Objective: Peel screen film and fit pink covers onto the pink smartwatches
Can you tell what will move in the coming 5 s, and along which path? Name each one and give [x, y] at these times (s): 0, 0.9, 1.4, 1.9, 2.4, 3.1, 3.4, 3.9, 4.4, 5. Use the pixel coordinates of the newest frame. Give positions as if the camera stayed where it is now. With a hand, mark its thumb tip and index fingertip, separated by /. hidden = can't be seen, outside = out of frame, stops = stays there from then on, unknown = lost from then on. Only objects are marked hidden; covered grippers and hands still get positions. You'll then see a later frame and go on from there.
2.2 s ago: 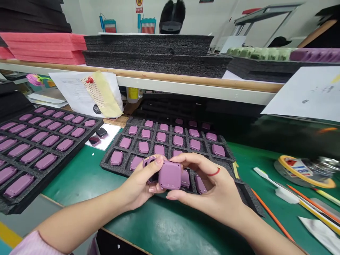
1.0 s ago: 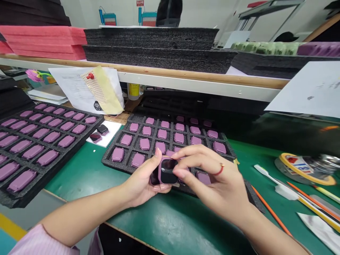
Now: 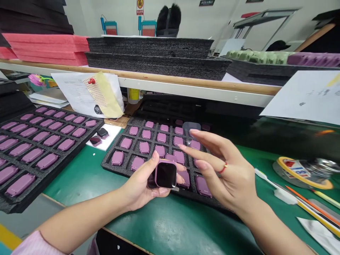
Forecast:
pink smartwatch: [166, 175] [166, 174] [169, 181] [181, 151] [173, 160] hidden hidden hidden hidden hidden
pink smartwatch: [152, 179] [153, 179] [156, 174] [152, 163] [157, 165] [167, 172] [170, 174] [170, 175] [169, 174] [170, 177]
clear screen film: [191, 129] [167, 174] hidden hidden hidden hidden hidden hidden hidden hidden
clear screen film: hidden hidden hidden hidden [158, 164] [168, 171] [171, 174] [204, 141] [170, 175] hidden
left hand: [162, 149]/[180, 171] [163, 151]/[180, 171] [168, 158]/[175, 176] [170, 155]/[163, 161] [163, 146]/[170, 162] [165, 150]/[176, 172] [168, 153]/[179, 173] [165, 153]/[188, 167] [164, 153]/[186, 167] [165, 151]/[171, 169]
right hand: [195, 161]/[179, 147] [192, 195]/[173, 188] [162, 187]/[163, 163] [175, 160]/[178, 147] [170, 168]/[174, 149] [164, 186]/[171, 175] [178, 169]/[180, 176] [224, 153]/[229, 152] [192, 198]/[175, 190] [165, 190]/[171, 164]

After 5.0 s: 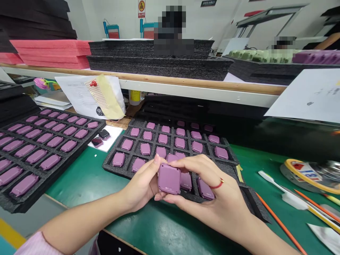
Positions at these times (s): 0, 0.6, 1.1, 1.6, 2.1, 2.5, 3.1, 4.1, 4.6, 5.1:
pink smartwatch: hidden [170, 163] [165, 143] [141, 113] [139, 115] [139, 115] [139, 115] [139, 115] hidden hidden
pink smartwatch: [169, 179] [175, 159] [170, 140] hidden hidden hidden hidden hidden hidden hidden
foam tray of pink-covered watches: [172, 152] [172, 152] [172, 152] [172, 152] [172, 152] [172, 152] [168, 149] [168, 149] [181, 173] [89, 157]
left hand: [164, 152]/[172, 171] [159, 147]/[158, 157] [183, 192]/[183, 198] [184, 203]/[175, 194] [179, 203]/[173, 196] [164, 169]/[166, 174] [132, 145]/[125, 135] [125, 144]/[116, 149] [61, 193]/[86, 171] unknown
right hand: [165, 192]/[171, 166] [171, 166]/[169, 147] [166, 147]/[162, 140] [139, 114]/[141, 111] [156, 118]/[157, 114] [178, 122]/[179, 118] [158, 119]/[160, 116] unknown

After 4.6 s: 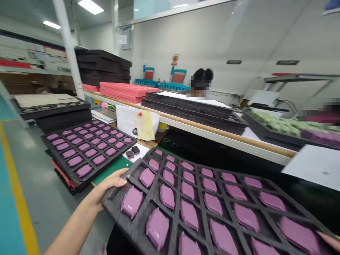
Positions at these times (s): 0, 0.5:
foam tray of pink-covered watches: [202, 202] [121, 161]
left hand: [126, 177]/[134, 169] [2, 192]/[39, 159]

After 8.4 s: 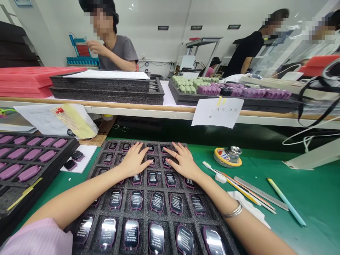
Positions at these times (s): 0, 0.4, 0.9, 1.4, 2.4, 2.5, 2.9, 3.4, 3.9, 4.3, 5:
left hand: [152, 161]/[148, 147] [155, 163]/[150, 148] [156, 162]/[151, 147] [153, 168]/[148, 151] [153, 179]/[148, 159] [153, 180]/[149, 160] [151, 199]/[153, 182] [153, 203]/[154, 178] [149, 201]/[152, 183] [148, 214]/[155, 194] [153, 238]/[158, 201]
right hand: [166, 159]/[164, 149] [170, 164]/[170, 150] [169, 174]/[165, 162] [188, 174]/[184, 160] [191, 174]/[186, 160] [192, 173]/[187, 159] [186, 195]/[176, 178] [189, 194]/[180, 175] [204, 196]/[193, 180] [208, 204]/[199, 184] [208, 231]/[197, 204]

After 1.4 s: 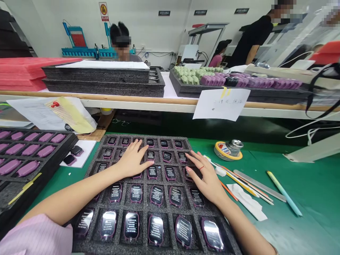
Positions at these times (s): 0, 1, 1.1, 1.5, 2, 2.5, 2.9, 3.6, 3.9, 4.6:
left hand: [153, 163]/[148, 146] [152, 173]/[148, 154] [152, 174]/[148, 155] [150, 193]/[152, 176] [152, 196]/[154, 172] [148, 194]/[152, 177] [148, 207]/[154, 188] [152, 229]/[157, 195] [152, 234]/[158, 199] [148, 245]/[158, 227]
right hand: [187, 168]/[184, 154] [191, 167]/[186, 154] [192, 167]/[187, 153] [185, 188]/[176, 171] [188, 188]/[180, 169] [203, 189]/[193, 174] [207, 197]/[199, 177] [207, 222]/[196, 197] [212, 223]/[203, 199] [219, 227]/[216, 205]

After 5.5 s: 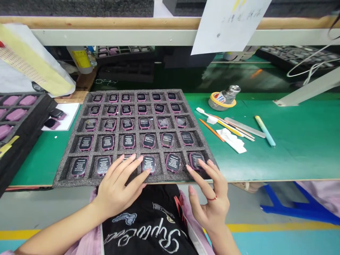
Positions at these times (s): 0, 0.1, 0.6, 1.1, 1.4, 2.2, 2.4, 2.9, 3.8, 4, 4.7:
left hand: [139, 179]/[148, 171] [141, 180]/[149, 169] [143, 180]/[151, 170] [144, 181]/[150, 171] [144, 181]/[151, 172] [148, 184]/[154, 175] [148, 183]/[155, 174] [147, 185]/[154, 178] [105, 184]/[103, 171] [104, 184]/[102, 171] [101, 186]/[96, 171]
right hand: [191, 184]/[191, 167] [185, 184]/[184, 166] [187, 186]/[191, 167] [183, 187]/[185, 165] [179, 187]/[178, 165] [192, 187]/[193, 166] [200, 180]/[203, 162] [218, 183]/[224, 164] [129, 189]/[128, 169] [131, 187]/[131, 167] [129, 171]/[129, 150]

